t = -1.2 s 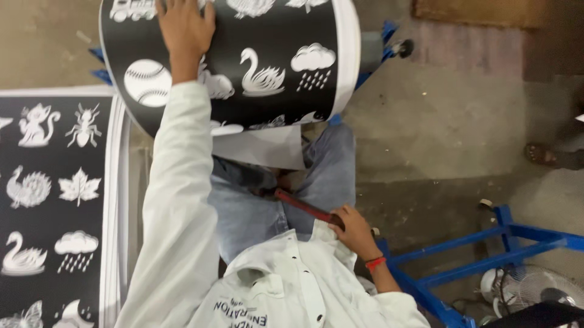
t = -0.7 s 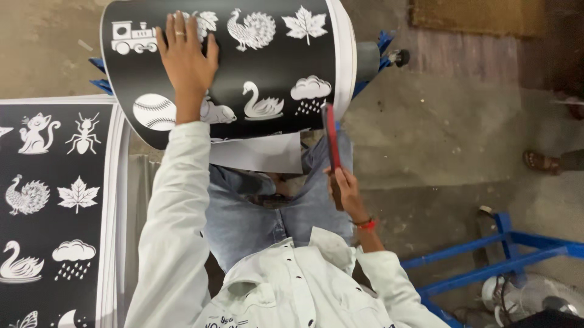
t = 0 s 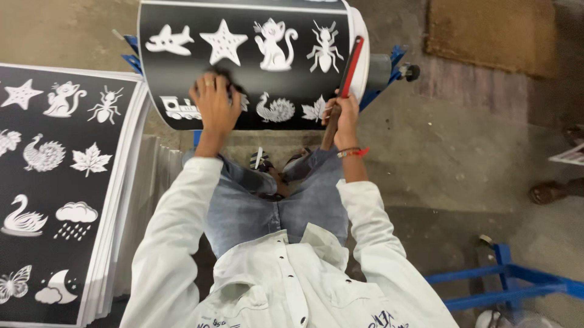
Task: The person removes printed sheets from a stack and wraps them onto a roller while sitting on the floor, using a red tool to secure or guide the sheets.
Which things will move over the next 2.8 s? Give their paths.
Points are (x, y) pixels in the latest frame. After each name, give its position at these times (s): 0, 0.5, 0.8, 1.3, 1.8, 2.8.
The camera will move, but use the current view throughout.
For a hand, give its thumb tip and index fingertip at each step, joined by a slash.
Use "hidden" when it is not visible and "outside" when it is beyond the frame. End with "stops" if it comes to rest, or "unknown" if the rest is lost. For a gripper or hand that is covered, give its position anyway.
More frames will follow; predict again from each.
red cutting tool with wooden handle: (345, 87) (318, 93) (170, 136) (280, 166) (334, 157) (352, 81)
roll of black-and-white printed sheets: (251, 62) (257, 60) (253, 55) (254, 67) (263, 85) (264, 67)
black-and-white printed sheet: hidden (248, 27) (243, 39) (196, 9) (207, 38) (233, 25)
left hand: (235, 87)/(225, 77) (284, 55)/(274, 31) (287, 93)/(290, 38) (245, 16)/outside (250, 71)/(243, 28) (281, 50)/(262, 12)
right hand: (340, 96)/(336, 92) (310, 88)/(310, 88) (214, 136)/(212, 136) (285, 180)/(280, 174) (329, 168)/(328, 162) (346, 89)/(344, 88)

